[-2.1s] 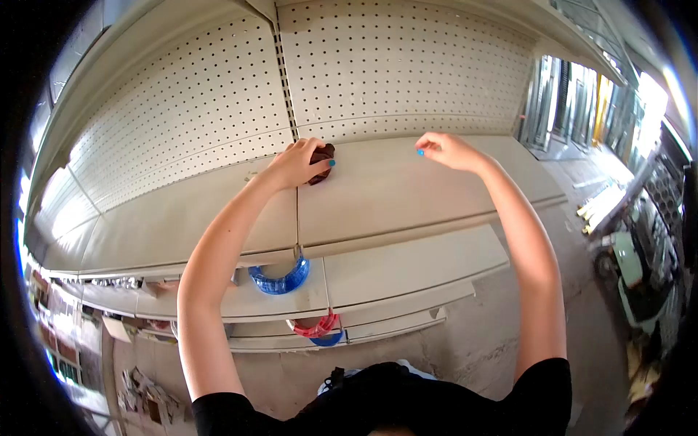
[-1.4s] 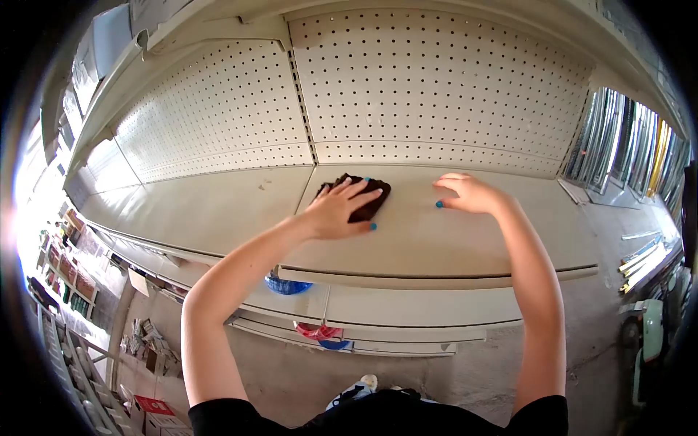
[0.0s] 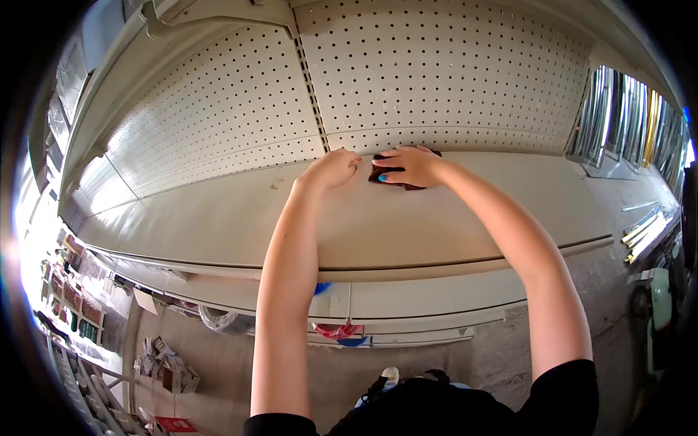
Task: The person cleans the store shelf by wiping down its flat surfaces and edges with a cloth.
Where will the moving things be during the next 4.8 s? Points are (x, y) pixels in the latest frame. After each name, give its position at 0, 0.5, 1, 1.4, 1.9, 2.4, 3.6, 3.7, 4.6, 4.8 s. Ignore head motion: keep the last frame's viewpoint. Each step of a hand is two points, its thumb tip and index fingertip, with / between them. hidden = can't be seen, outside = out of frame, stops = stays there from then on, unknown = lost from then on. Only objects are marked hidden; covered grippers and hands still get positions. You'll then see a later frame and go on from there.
dark brown cloth: (401, 169) (488, 163) (378, 179) (382, 182) (496, 174) (377, 188) (401, 195) (400, 194) (434, 195) (448, 178)
left hand: (349, 168)/(356, 161) (361, 171)/(356, 165) (338, 146)/(342, 143) (350, 151)/(354, 149) (365, 171)/(369, 163) (361, 148)/(366, 142) (364, 163)/(365, 162) (368, 164)/(368, 165) (382, 177)/(385, 167) (381, 179)/(385, 168)
right hand: (386, 181)/(378, 163) (476, 168)/(477, 151) (360, 159)/(359, 160) (365, 198)/(362, 170) (493, 166)/(486, 158) (347, 197)/(345, 179) (392, 208)/(376, 191) (394, 204)/(378, 189) (431, 212)/(412, 194) (449, 183)/(434, 167)

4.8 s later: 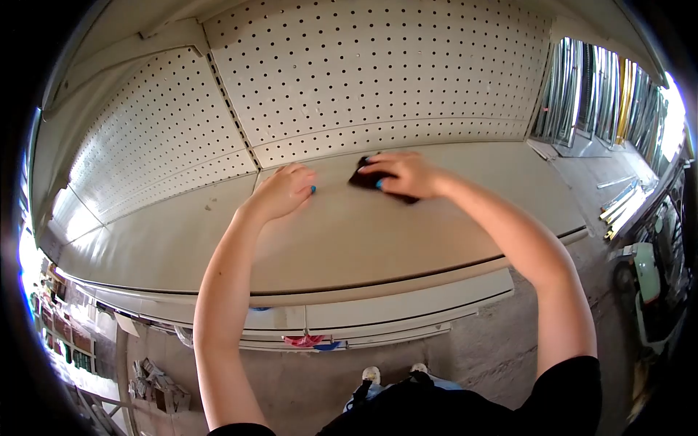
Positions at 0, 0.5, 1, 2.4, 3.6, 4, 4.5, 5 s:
dark brown cloth: (382, 181) (378, 198) (403, 166) (370, 206) (399, 197) (400, 192) (430, 177) (435, 158)
left hand: (307, 190)/(312, 177) (310, 188)/(312, 175) (307, 192)/(312, 175) (310, 191)/(312, 173) (412, 218)/(416, 178) (416, 219)/(419, 176) (445, 193)/(432, 161) (448, 175)/(446, 148)
right hand: (382, 186)/(365, 170) (375, 215)/(352, 194) (403, 171)/(389, 154) (364, 244)/(344, 209) (466, 148)/(459, 137) (525, 174)/(519, 167) (520, 161)/(513, 154) (509, 160)/(509, 154)

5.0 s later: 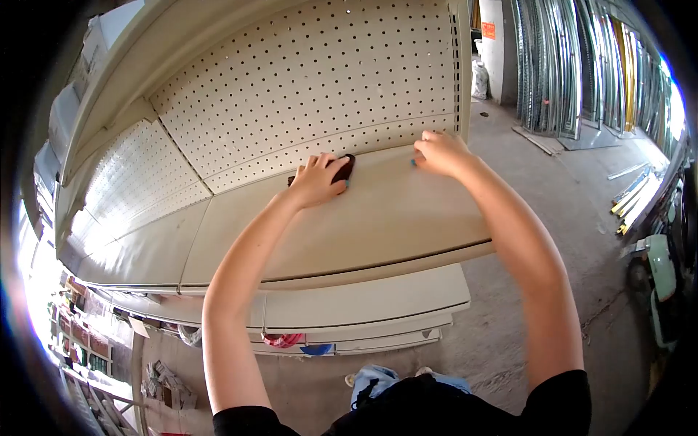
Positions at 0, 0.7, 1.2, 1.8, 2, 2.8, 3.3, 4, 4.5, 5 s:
dark brown cloth: (330, 173) (341, 169) (340, 208) (355, 161) (359, 173) (363, 159) (372, 203) (378, 175) (385, 161) (395, 198)
left hand: (342, 188)/(345, 161) (344, 180)/(351, 156) (330, 232)/(354, 194) (363, 168)/(367, 149) (362, 186)/(374, 161) (372, 170)/(378, 150) (377, 221)/(398, 192) (389, 191)/(399, 166) (402, 170)/(405, 150) (402, 219)/(422, 193)
right hand: (419, 162)/(424, 155) (422, 159)/(423, 158) (419, 157)/(428, 161) (419, 159)/(427, 162) (421, 156)/(429, 159) (423, 155)/(423, 156) (428, 154)/(420, 153) (438, 153)/(422, 152) (439, 145)/(425, 141) (447, 148)/(439, 146)

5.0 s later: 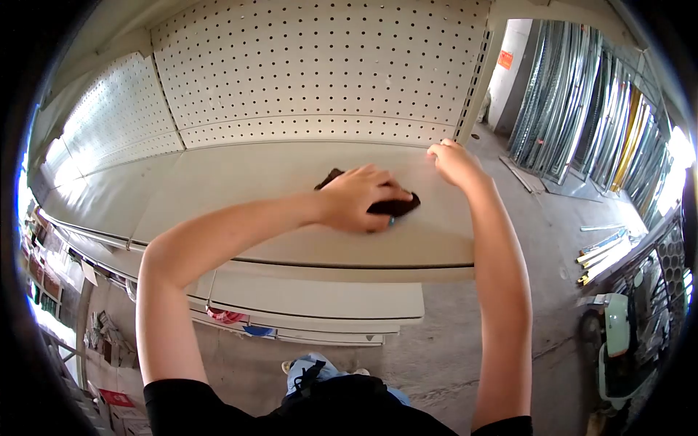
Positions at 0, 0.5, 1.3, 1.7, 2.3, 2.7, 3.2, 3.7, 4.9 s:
dark brown cloth: (376, 198) (387, 150) (385, 176) (385, 163) (447, 174) (414, 163) (458, 169) (392, 164) (376, 168)
left hand: (379, 223)/(406, 200) (400, 160)/(409, 147) (401, 192)/(412, 174) (402, 146)/(380, 141) (361, 158)/(354, 151) (362, 168)/(351, 156) (359, 167)/(350, 155) (360, 169)/(350, 156) (345, 179)/(339, 149)
right hand: (442, 160)/(432, 156) (446, 160)/(434, 155) (443, 160)/(433, 156) (409, 147)/(408, 144) (439, 163)/(443, 147) (393, 157)/(394, 147) (452, 153)/(448, 144) (384, 160)/(376, 154) (373, 172)/(360, 163)

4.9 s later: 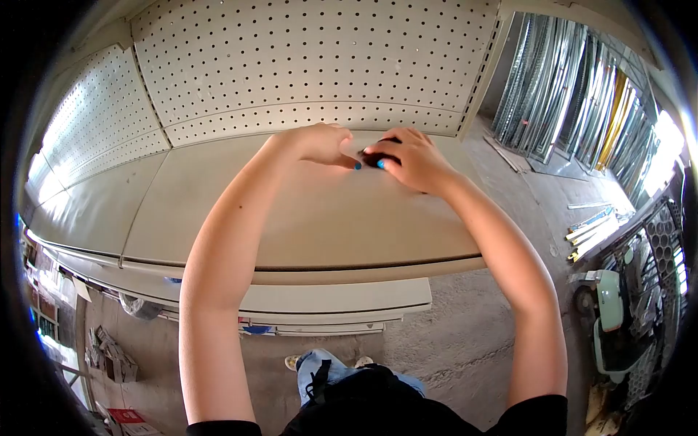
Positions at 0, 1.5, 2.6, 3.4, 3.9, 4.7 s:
dark brown cloth: (388, 157) (393, 159) (381, 169) (441, 145) (404, 174) (425, 169)
left hand: (355, 170)/(344, 138) (347, 183)/(339, 140) stops
right hand: (385, 161)/(371, 152) (393, 163)/(379, 151) (386, 176)/(374, 161) (439, 144)/(433, 134) (409, 174)/(387, 162) (435, 175)/(415, 163)

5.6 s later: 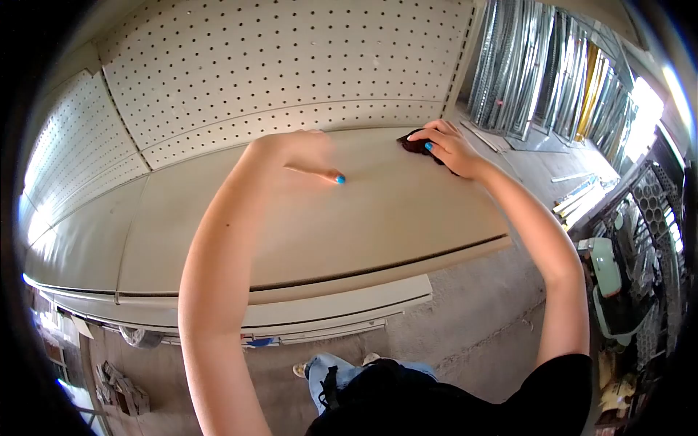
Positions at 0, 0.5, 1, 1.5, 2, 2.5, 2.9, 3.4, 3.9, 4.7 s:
dark brown cloth: (428, 147) (445, 181) (420, 140) (419, 140) (458, 177) (465, 188) (467, 188) (501, 210) (397, 186) (491, 232)
left hand: (334, 186)/(324, 148) (333, 181)/(321, 140) (333, 183)/(322, 140) (332, 182)/(323, 141) (333, 182)/(323, 145) (409, 230)/(407, 190) (408, 223)/(408, 188) (384, 238)/(410, 184) (357, 236)/(368, 167) (359, 236)/(362, 167)
right hand: (432, 147)/(413, 141) (448, 179)/(429, 172) (419, 136)/(402, 130) (415, 133)/(400, 128) (454, 170)/(439, 160) (467, 184)/(450, 172) (463, 181)/(451, 174) (498, 213)/(491, 205) (397, 186)/(384, 178) (491, 231)/(480, 221)

